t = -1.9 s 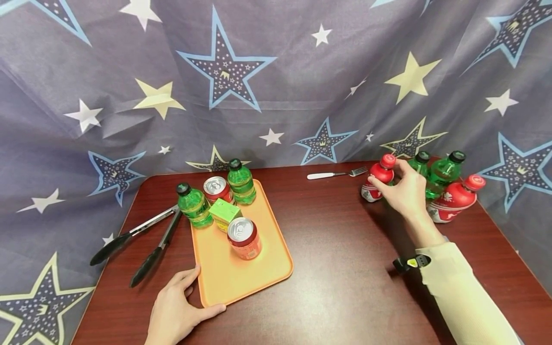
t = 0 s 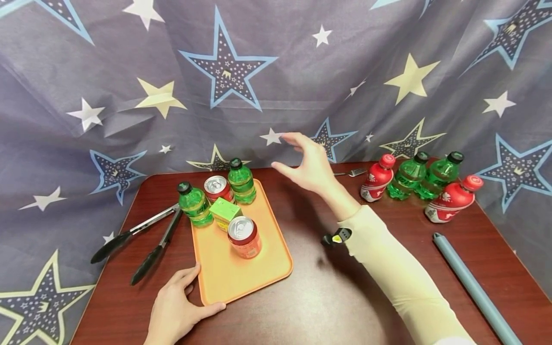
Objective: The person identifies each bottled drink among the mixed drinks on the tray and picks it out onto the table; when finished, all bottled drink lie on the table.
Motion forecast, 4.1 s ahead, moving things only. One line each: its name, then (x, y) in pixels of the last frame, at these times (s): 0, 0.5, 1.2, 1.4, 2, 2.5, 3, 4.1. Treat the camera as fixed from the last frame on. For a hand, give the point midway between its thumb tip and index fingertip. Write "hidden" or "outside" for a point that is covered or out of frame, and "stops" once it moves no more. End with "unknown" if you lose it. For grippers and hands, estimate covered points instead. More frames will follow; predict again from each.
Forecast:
green bottle with black cap: (241, 182) (241, 182) (241, 182) (241, 182) (241, 183) (241, 181) (247, 182) (276, 167)
right hand: (272, 150) (247, 159) (238, 171) (235, 174) (233, 176) (233, 176) (237, 176) (267, 162)

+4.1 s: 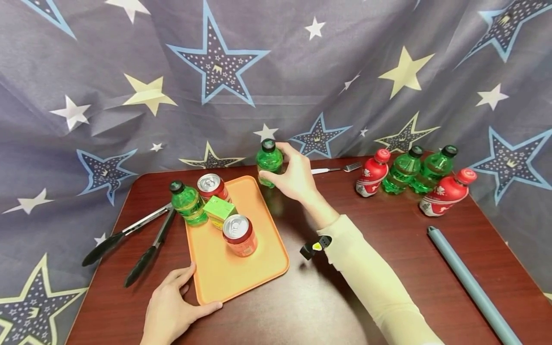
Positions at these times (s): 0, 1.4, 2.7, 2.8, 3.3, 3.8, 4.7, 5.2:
green bottle with black cap: (270, 164) (314, 170) (356, 184) (359, 185) (369, 187) (379, 190) (398, 192) (404, 192)
right hand: (261, 159) (306, 164) (350, 179) (352, 180) (364, 182) (372, 186) (392, 187) (399, 187)

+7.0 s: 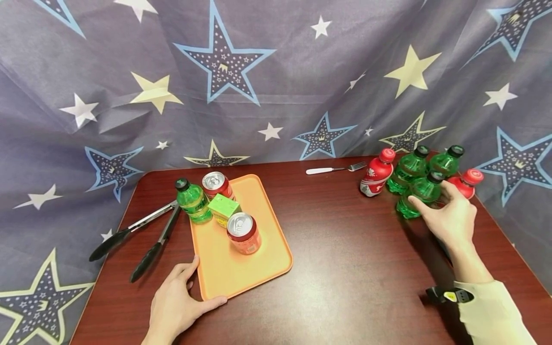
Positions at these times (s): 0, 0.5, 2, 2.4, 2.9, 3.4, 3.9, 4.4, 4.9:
right hand: (414, 190) (417, 190) (425, 183) (419, 168) (381, 156) (342, 148) (300, 142) (281, 140) (268, 142)

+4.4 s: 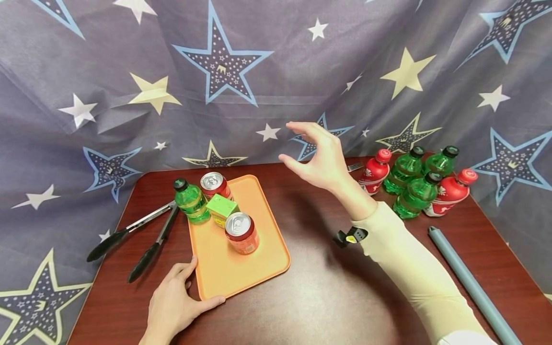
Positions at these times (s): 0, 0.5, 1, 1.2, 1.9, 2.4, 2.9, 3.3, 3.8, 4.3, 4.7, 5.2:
right hand: (279, 140) (265, 142) (241, 144) (229, 149) (203, 160) (184, 171) (178, 181) (173, 188) (175, 191) (176, 196) (177, 202) (178, 208)

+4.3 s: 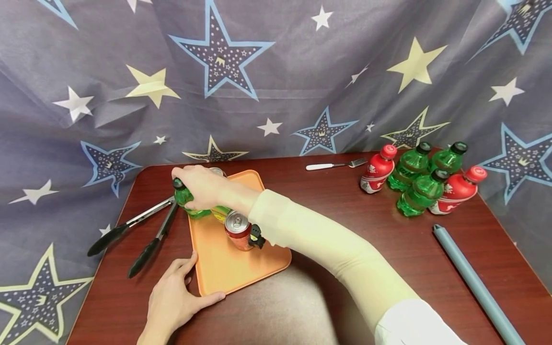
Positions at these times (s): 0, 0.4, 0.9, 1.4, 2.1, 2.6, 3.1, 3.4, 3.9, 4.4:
green bottle with black cap: (191, 198) (191, 201) (189, 204) (180, 191) (190, 175) (204, 165) (224, 157) (232, 158) (243, 162) (259, 165)
right hand: (176, 193) (177, 198) (178, 205) (168, 188) (178, 170) (192, 160) (211, 152) (220, 152) (230, 157) (246, 159)

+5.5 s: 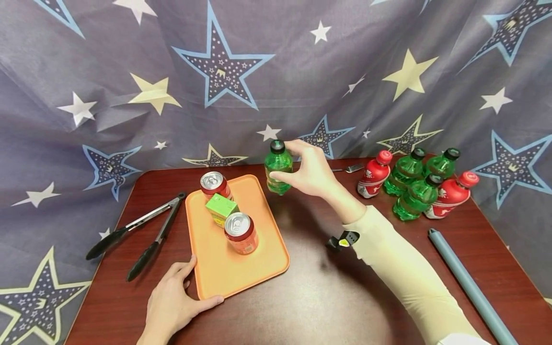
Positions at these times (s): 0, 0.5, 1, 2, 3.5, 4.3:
green bottle with black cap: (279, 169) (288, 170) (296, 170) (313, 171) (354, 183) (371, 189)
right hand: (268, 162) (277, 162) (285, 164) (303, 166) (348, 178) (366, 183)

